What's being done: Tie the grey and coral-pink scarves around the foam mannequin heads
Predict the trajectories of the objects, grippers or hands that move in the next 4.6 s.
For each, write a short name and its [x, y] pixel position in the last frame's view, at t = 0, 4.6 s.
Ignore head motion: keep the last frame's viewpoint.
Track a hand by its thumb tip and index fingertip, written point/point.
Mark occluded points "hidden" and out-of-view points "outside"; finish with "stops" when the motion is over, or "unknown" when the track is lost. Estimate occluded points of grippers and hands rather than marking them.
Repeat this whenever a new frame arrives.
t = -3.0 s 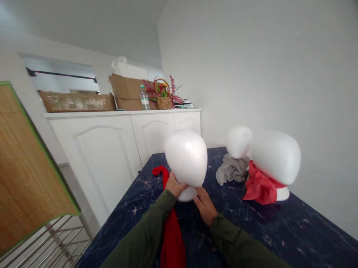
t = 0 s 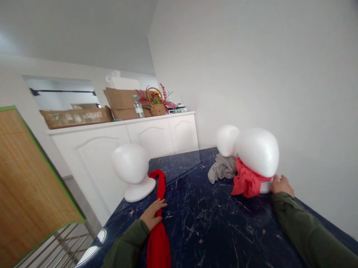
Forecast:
white foam mannequin head: [258, 158] [209, 179]
coral-pink scarf: [247, 181] [167, 217]
left hand: [158, 219]/[167, 206] [162, 202]/[164, 194]
right hand: [273, 177]/[276, 176] [222, 227]/[226, 232]

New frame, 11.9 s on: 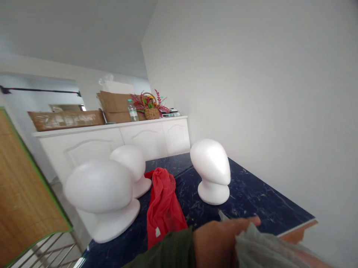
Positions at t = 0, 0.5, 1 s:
grey scarf: [268, 249] [192, 220] [174, 214]
left hand: [241, 262]/[238, 209] [172, 174]/[173, 169] [178, 187]/[175, 184]

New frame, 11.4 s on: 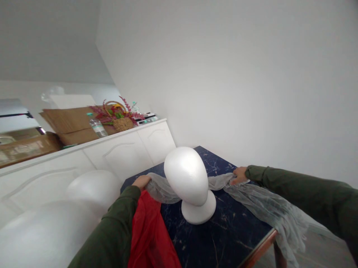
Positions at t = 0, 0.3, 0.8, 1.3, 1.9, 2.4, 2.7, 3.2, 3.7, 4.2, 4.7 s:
white foam mannequin head: [189, 182] [189, 182] [189, 182] [189, 182] [189, 182] [186, 186] [183, 178] [192, 158] [197, 147] stops
coral-pink scarf: [150, 234] [150, 234] [150, 234] [150, 234] [150, 234] [150, 234] [150, 234] [150, 234] [150, 234] [150, 234] [154, 245]
grey scarf: [229, 185] [225, 186] [200, 229] [195, 234] [195, 227] [193, 229] [195, 222] [196, 186] [197, 168] stops
left hand: [154, 177]/[153, 178] [154, 190]/[158, 198] [195, 231]/[201, 224] [204, 232]/[205, 218] [180, 220]/[184, 214] [177, 215]/[178, 208] [183, 207]/[184, 200] [183, 211]/[182, 203] [185, 214]/[184, 204] [183, 213]/[184, 205] [145, 220]/[142, 219]
right hand: [230, 169]/[232, 171] [234, 190]/[239, 190] [201, 219]/[197, 221] [198, 212]/[189, 222] [216, 211]/[217, 215] [212, 205]/[208, 204] [212, 193]/[210, 191] unknown

